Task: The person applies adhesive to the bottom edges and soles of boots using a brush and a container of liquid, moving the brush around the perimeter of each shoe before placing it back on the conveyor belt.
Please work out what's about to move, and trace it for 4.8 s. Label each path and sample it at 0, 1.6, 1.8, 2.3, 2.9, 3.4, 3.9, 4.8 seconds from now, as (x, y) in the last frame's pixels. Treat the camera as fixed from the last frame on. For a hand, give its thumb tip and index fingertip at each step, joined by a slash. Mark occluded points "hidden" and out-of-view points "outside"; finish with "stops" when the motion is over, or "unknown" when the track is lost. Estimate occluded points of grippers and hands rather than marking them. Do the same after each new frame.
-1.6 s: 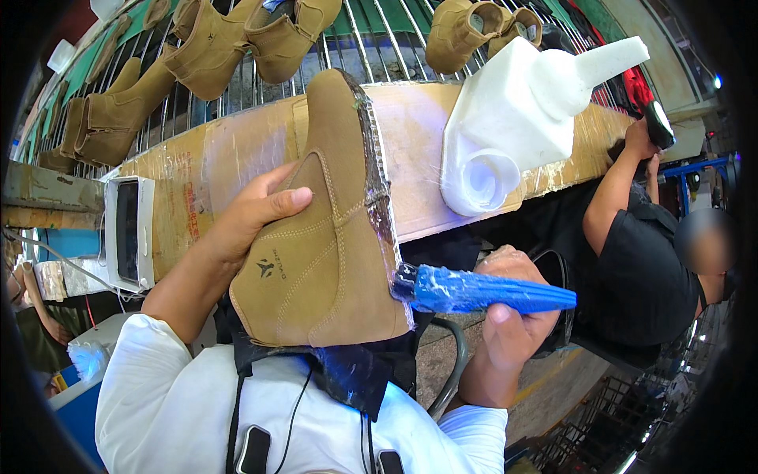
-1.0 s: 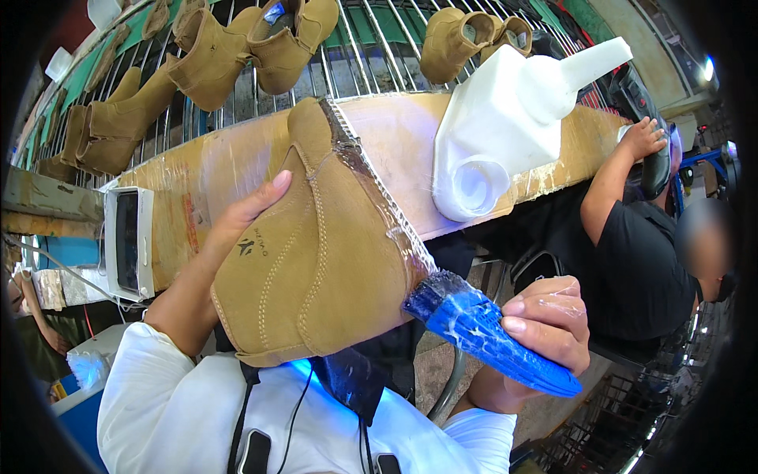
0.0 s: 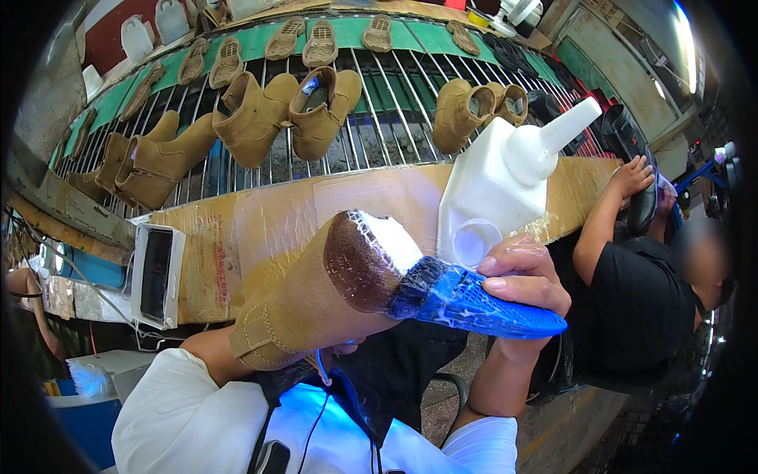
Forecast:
blue glue brush: (476, 303) (529, 264) (535, 254) (526, 271) (515, 264) (448, 261) (333, 193) (364, 203)
tan suede boot: (322, 290) (426, 95) (433, 107) (412, 113) stops
tan suede boot: (252, 118) (252, 118) (252, 118) (265, 116) (235, 163) (284, 288) (281, 280) (283, 264)
left hand: (423, 291)/(415, 240) (400, 95)/(381, 86) (414, 105)/(394, 93) (267, 124)/(253, 128) (200, 164)/(211, 141) (274, 279)/(277, 240) (311, 271)/(289, 199) (306, 272)/(286, 202)
right hand: (489, 313)/(482, 285) (535, 280)/(538, 258) (537, 271)/(540, 250) (543, 285)/(532, 272) (532, 284)/(518, 271) (464, 274)/(453, 253) (340, 218)/(341, 185) (364, 214)/(358, 210)

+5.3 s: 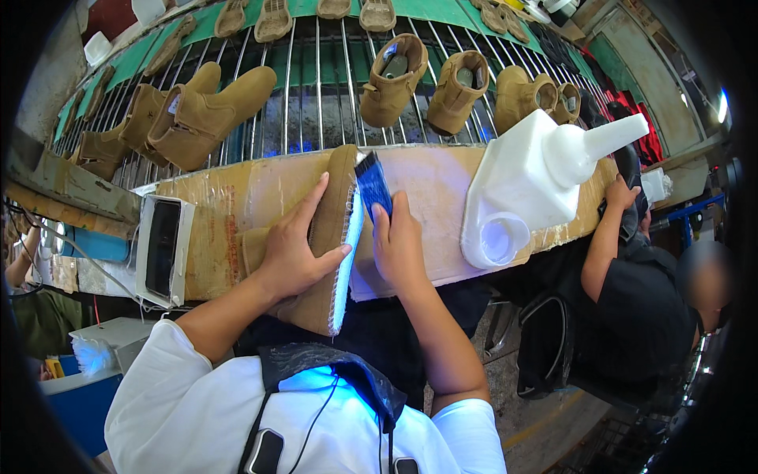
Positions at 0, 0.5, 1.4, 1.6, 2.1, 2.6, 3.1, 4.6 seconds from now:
blue glue brush: (374, 190) (369, 176) (400, 233) (386, 206) (387, 213) (397, 241) (406, 249) (426, 243)
tan suede boot: (320, 246) (314, 254) (313, 254) (313, 254) (315, 253) (315, 302) stops
left hand: (342, 248)/(326, 174) (324, 222)/(322, 178) unknown
right hand: (377, 206)/(388, 215) (388, 179)/(376, 207) (418, 225)/(385, 241) (387, 212)/(389, 212) (389, 234)/(400, 229) (396, 254)/(393, 254) (400, 261)/(403, 259) (423, 257)/(422, 257)

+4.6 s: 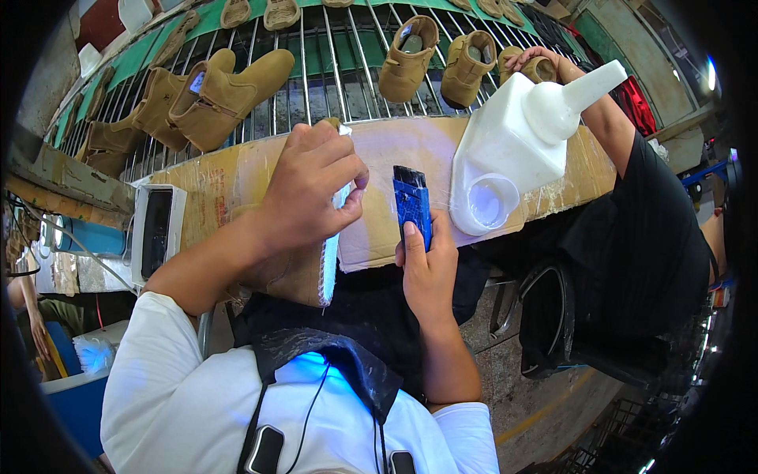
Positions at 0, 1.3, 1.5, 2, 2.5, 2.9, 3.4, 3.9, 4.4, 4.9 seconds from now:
blue glue brush: (412, 207) (423, 219) (429, 221) (428, 223) (471, 219) (492, 228) (490, 223) (487, 236) (479, 237) (468, 231)
left hand: (351, 195)/(353, 188) (310, 246)/(310, 238) (333, 247)/(348, 235) (329, 176)/(306, 206) (270, 180)/(272, 172) (253, 121)/(241, 148) (257, 144)/(248, 163) (267, 160)/(263, 162) (275, 155)/(273, 166) (309, 173)/(292, 196)
right hand: (409, 221)/(410, 222) (421, 234)/(420, 235) (425, 236)/(423, 237) (425, 238)/(422, 239) (497, 241)/(463, 224) (496, 260)/(496, 229) (484, 251)/(499, 230) (485, 255)/(502, 244) (480, 258)/(495, 244) (463, 252)/(482, 241)

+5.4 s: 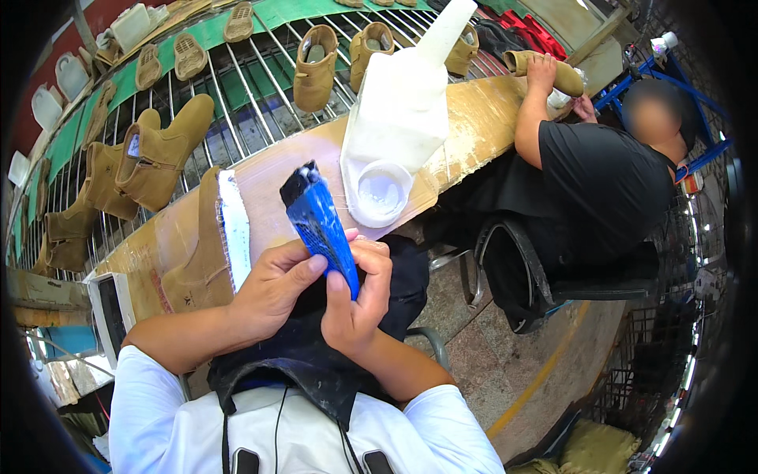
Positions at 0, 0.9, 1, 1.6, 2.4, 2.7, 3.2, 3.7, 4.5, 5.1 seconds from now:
blue glue brush: (320, 228) (307, 205) (307, 209) (275, 247) (259, 257) (249, 240) (248, 252) (244, 255) (241, 263) (239, 274)
small stick with white clumped tip: hidden (401, 182) (367, 197) (313, 231) (297, 236) (265, 298) (280, 255) (304, 263) (287, 267) (268, 307)
left hand: (322, 259)/(341, 236) (292, 216)/(311, 236) (293, 218)/(313, 240) (257, 253)/(278, 276) (239, 262)/(265, 286) (230, 249)/(254, 270) (228, 257)/(252, 282) (225, 262)/(249, 288) (221, 269)/(243, 291) (218, 279)/(242, 301)
right hand: (336, 267)/(347, 251) (412, 196)/(415, 195) (379, 212)/(385, 209) (331, 251)/(336, 250) (315, 249)/(317, 249) (301, 282)/(309, 286) (294, 273)/(305, 276) (304, 279)/(301, 270) (298, 282)/(295, 284) (279, 315)/(278, 310)

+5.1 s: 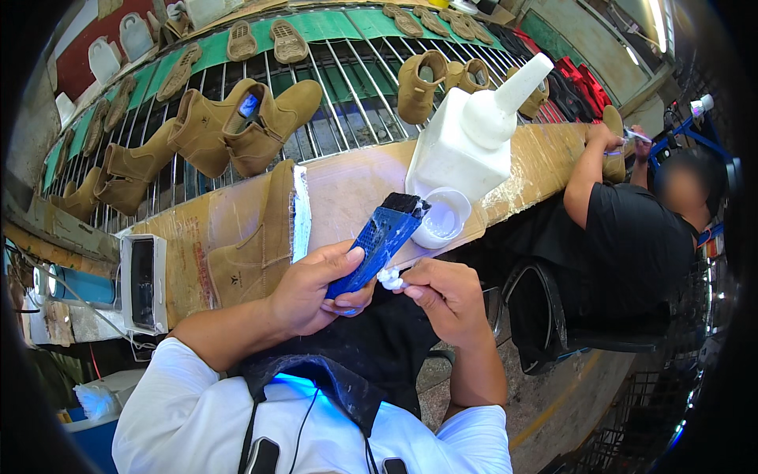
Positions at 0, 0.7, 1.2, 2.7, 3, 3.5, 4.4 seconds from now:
blue glue brush: (378, 243) (362, 235) (358, 231) (498, 263) (489, 250) (477, 257) (372, 350)
tan suede boot: (261, 244) (261, 244) (261, 244) (249, 275) (186, 267) (273, 283) (286, 299)
small stick with white clumped tip: (392, 280) (374, 280) (500, 208) hidden hidden hidden hidden
left hand: (355, 244)/(370, 270) (343, 235)/(357, 263) (338, 234)/(356, 259) (249, 270)/(268, 257) (154, 312)/(163, 241) (272, 272)/(269, 225) (280, 282)/(301, 254)
right hand: (403, 289)/(401, 284) (395, 285)/(396, 280) (504, 203)/(509, 193) (519, 267)/(502, 261) (486, 252)/(489, 249) (469, 258)/(479, 252) (377, 391)/(354, 353)

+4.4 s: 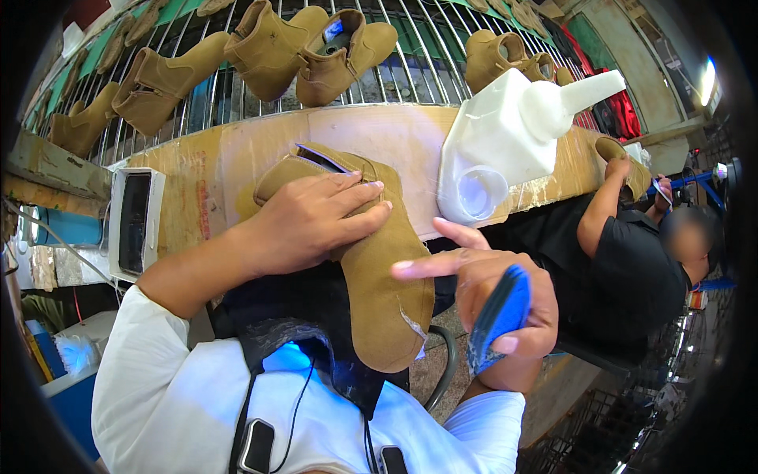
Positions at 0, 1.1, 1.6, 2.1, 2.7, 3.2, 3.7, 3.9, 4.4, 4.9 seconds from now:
blue glue brush: (499, 318) (535, 314) (413, 338) (500, 214) (480, 232) (418, 186) (419, 232) (420, 239) (436, 286) (444, 339)
tan suede boot: (367, 255) (371, 246) (358, 227) (339, 248) (335, 253) (324, 258) (325, 257) (326, 256) (328, 257) (333, 257)
left hand: (344, 233)/(384, 205) (340, 233)/(382, 196) (345, 220)/(362, 167) (326, 232)/(346, 192) (321, 245)/(349, 213) (315, 255)/(335, 241) (318, 257)/(337, 246) (319, 256)/(339, 245) (323, 255)/(341, 243) (323, 249)/(349, 231)
right hand: (509, 357)/(470, 321) (544, 336)/(513, 324) (413, 353)/(411, 335) (496, 217)/(504, 210) (488, 228)/(485, 225) (420, 184)/(418, 190) (418, 235)/(419, 231) (417, 245)/(416, 237) (442, 287)/(440, 271) (446, 346)/(445, 317)

